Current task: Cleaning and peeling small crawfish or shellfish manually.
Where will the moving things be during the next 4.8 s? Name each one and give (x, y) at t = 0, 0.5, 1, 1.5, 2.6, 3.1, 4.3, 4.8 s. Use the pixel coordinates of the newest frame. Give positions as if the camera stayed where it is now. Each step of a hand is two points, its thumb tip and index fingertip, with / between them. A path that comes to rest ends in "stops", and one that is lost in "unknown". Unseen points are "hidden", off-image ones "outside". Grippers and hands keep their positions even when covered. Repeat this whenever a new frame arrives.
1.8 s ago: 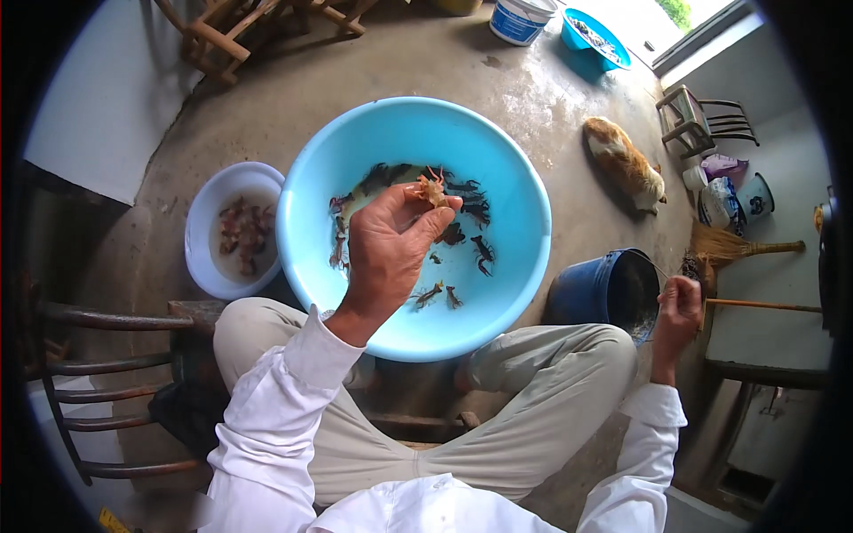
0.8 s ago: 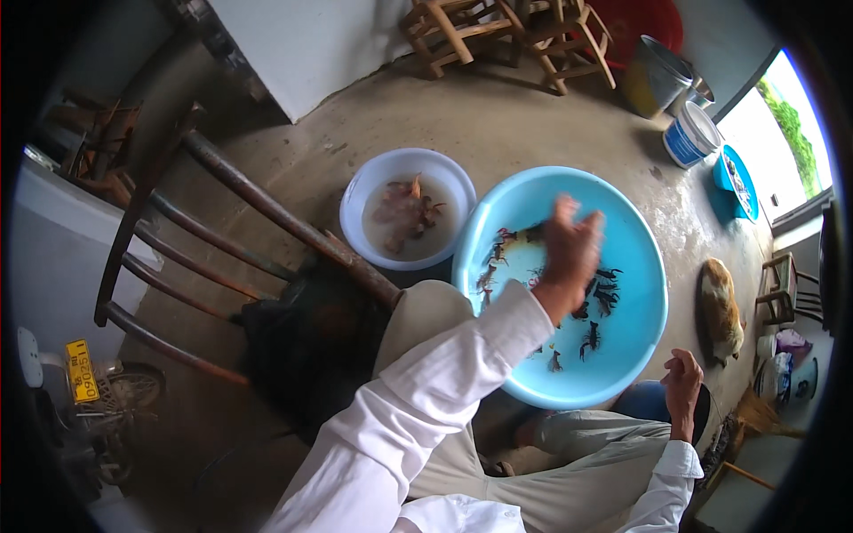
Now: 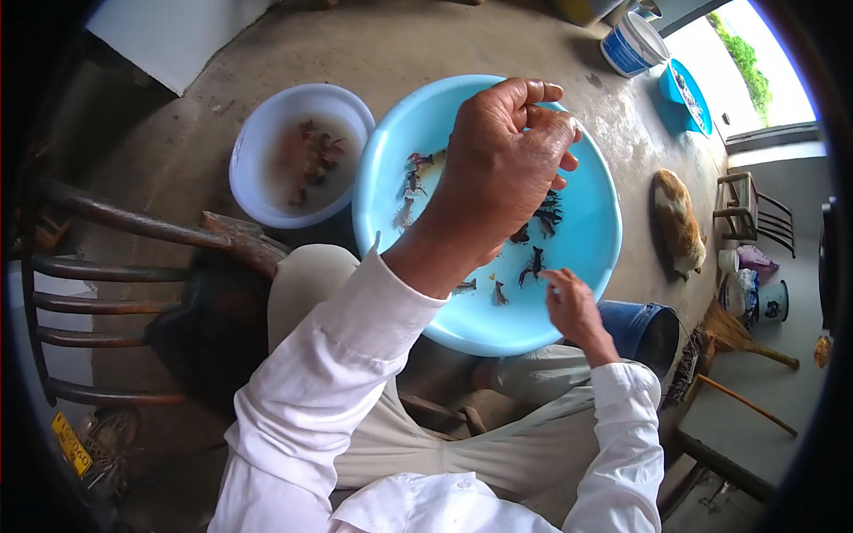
small brown crawfish: (464, 286) hidden hidden hidden (615, 248) (603, 241) (588, 261) (596, 250)
left hand: (579, 121)/(567, 105) (566, 130)/(563, 131) (573, 125)/(570, 139) (536, 105)/(542, 124) (574, 210)/(576, 202) (596, 278)/(588, 261) (593, 287)/(587, 296) (598, 269)/(600, 253)
right hand: (553, 289)/(544, 276) (468, 296)/(466, 283) (455, 287)/(452, 277) (454, 288)/(449, 278) (625, 239)/(612, 243) (605, 244)/(590, 245) (594, 268)/(594, 261) (616, 256)/(611, 251)

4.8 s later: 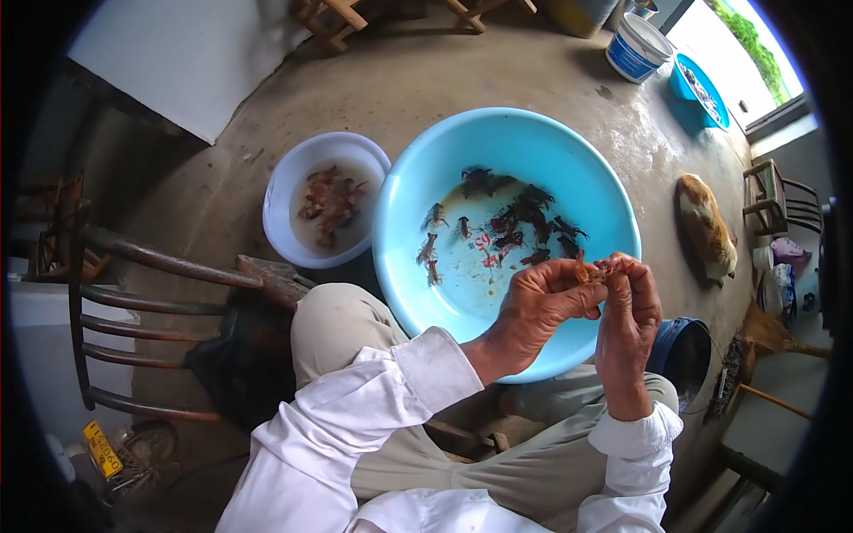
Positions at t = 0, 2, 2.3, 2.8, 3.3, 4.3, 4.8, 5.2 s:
small brown crawfish: (590, 272) (578, 315) (571, 299) (598, 276) (611, 277) (593, 258) (586, 271) (592, 276)
left hand: (595, 291)/(598, 274) (574, 327)/(575, 311) (575, 316)/(576, 297) (592, 305)/(602, 279) (599, 290)/(591, 255) (603, 279)/(605, 252) (581, 287)/(585, 265) (578, 289)/(584, 270)
right hand: (614, 276)/(608, 271) (613, 311)/(612, 293) (591, 305)/(584, 304) (624, 281)/(607, 277) (628, 283)/(613, 276) (598, 283)/(587, 275) (591, 281)/(582, 274) (592, 280)/(580, 277)

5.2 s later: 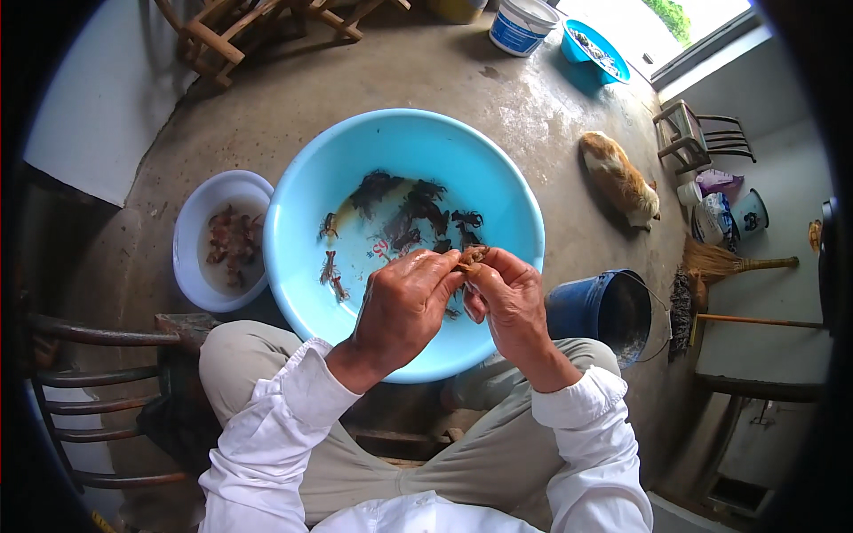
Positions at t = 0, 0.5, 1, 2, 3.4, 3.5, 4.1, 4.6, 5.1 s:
small brown crawfish: (469, 260) (466, 265) (465, 270) (477, 313) (461, 263) (466, 265) (464, 271) (468, 281) (466, 284)
left hand: (456, 276)/(458, 256) (454, 269)/(454, 261) (457, 276)/(458, 298) (470, 313)/(475, 344) (452, 269)/(469, 287) (456, 269)/(470, 289) (461, 281)/(461, 305) (464, 289)/(471, 313) (464, 295)/(466, 318)
right hand: (472, 263)/(458, 263) (473, 273)/(460, 263) (473, 280)/(467, 266) (483, 312)/(472, 288) (508, 290)/(517, 273) (486, 285)/(496, 266) (474, 287)/(476, 276) (477, 298)/(485, 283) (474, 295)/(475, 287)

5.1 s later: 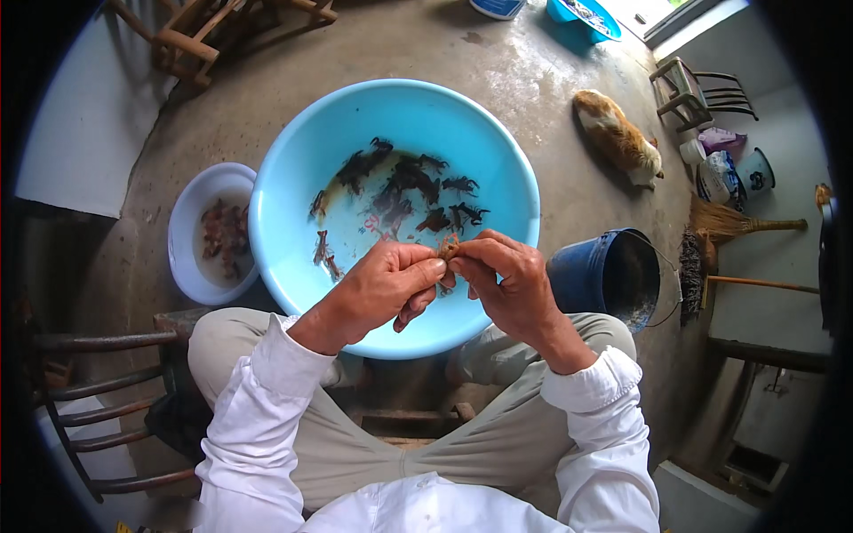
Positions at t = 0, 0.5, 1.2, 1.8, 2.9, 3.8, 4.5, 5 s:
small brown crawfish: (448, 251) (445, 253) (447, 247) (458, 265) (452, 243) (461, 258) (443, 241) (439, 227)
left hand: (445, 263)/(450, 287) (444, 265)/(443, 290) (437, 251)/(453, 280) (453, 276)/(460, 302) (435, 260)/(444, 235) (434, 271)/(456, 247) (427, 255)/(429, 230) (422, 243)/(419, 217)
right hand: (458, 262)/(459, 253) (450, 271)/(464, 263) (464, 263)/(468, 247) (478, 242)/(487, 236) (457, 253)/(462, 248) (465, 249)/(457, 258) (545, 227)/(540, 224) (630, 269)/(633, 246)

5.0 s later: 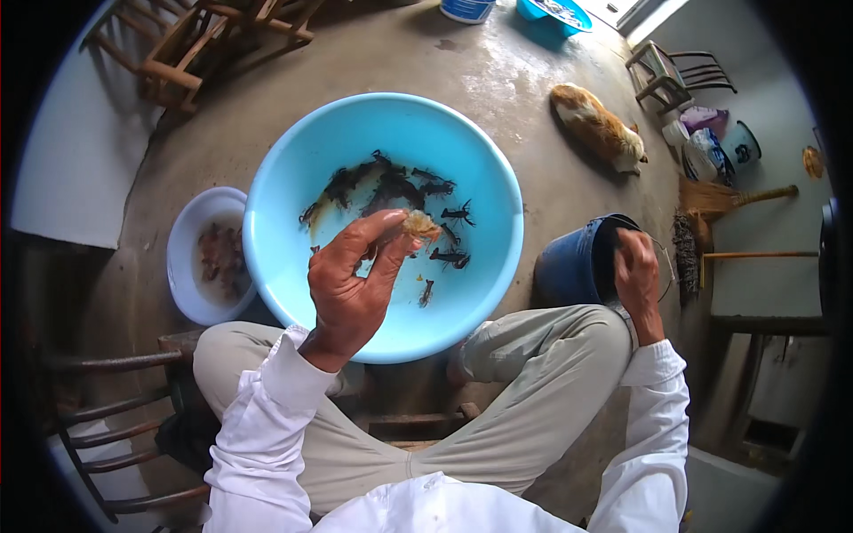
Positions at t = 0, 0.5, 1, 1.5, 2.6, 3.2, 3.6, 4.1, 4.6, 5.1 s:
small brown crawfish: (420, 227) (433, 242) (438, 247) (438, 249) (428, 233) (433, 241) (429, 248) (432, 254) (436, 256) (412, 234)
left hand: (405, 243)/(401, 219) (421, 253)/(423, 231) (420, 261)/(426, 237) (414, 262)/(431, 234) (415, 248)/(415, 224) (430, 260)/(427, 234) (422, 259)/(417, 237) (433, 274)/(436, 242) (425, 270)/(431, 252) (401, 243)/(413, 223)
right hand: (619, 254)/(619, 231) (442, 245)/(449, 240) (473, 228)/(473, 230) (444, 252)/(451, 250) (464, 242)/(459, 228) (429, 260)/(428, 254) (466, 227)/(454, 240) (450, 254)/(453, 261) (448, 261)/(449, 263) (430, 232)/(436, 234)

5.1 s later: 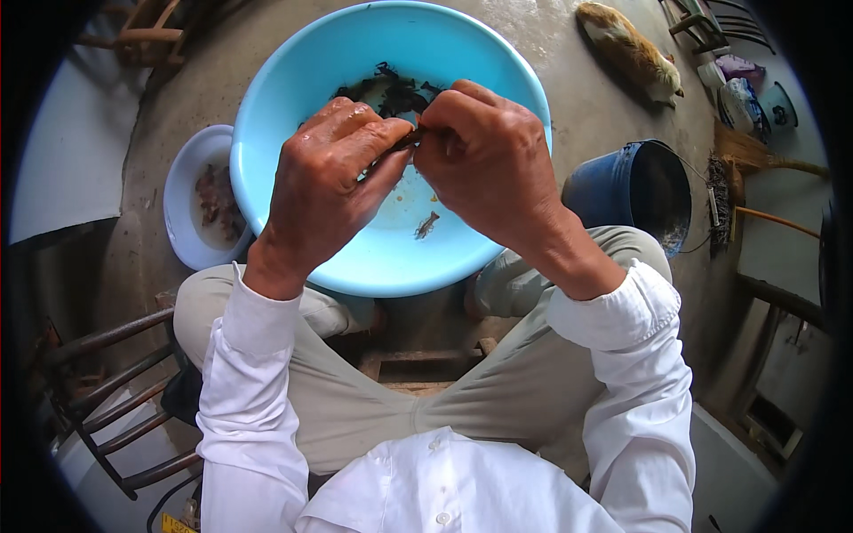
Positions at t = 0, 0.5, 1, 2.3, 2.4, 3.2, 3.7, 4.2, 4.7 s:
small brown crawfish: (407, 139) (386, 125) (256, 72) hidden hidden hidden hidden hidden hidden
small reddish-brown crawfish: (426, 225) (426, 225) (426, 225) (426, 225) (426, 225) (438, 220) (446, 216) (417, 119) (381, 80)
left hand: (394, 152)/(407, 124) (380, 143)/(386, 106) (282, 89)/(270, 62) (177, 82)/(164, 69) (195, 56)/(184, 44) (263, 88)/(247, 63) (243, 68)/(236, 50) (269, 81)/(255, 50) (376, 117)/(384, 95)
right hand: (430, 136)/(438, 138) (488, 112)/(484, 105) (696, 166)/(698, 145) (548, 180)/(542, 168) (544, 183)/(538, 170) (425, 232)/(423, 236) (443, 226)/(441, 218) (417, 105)/(405, 110) (394, 73)/(373, 71)

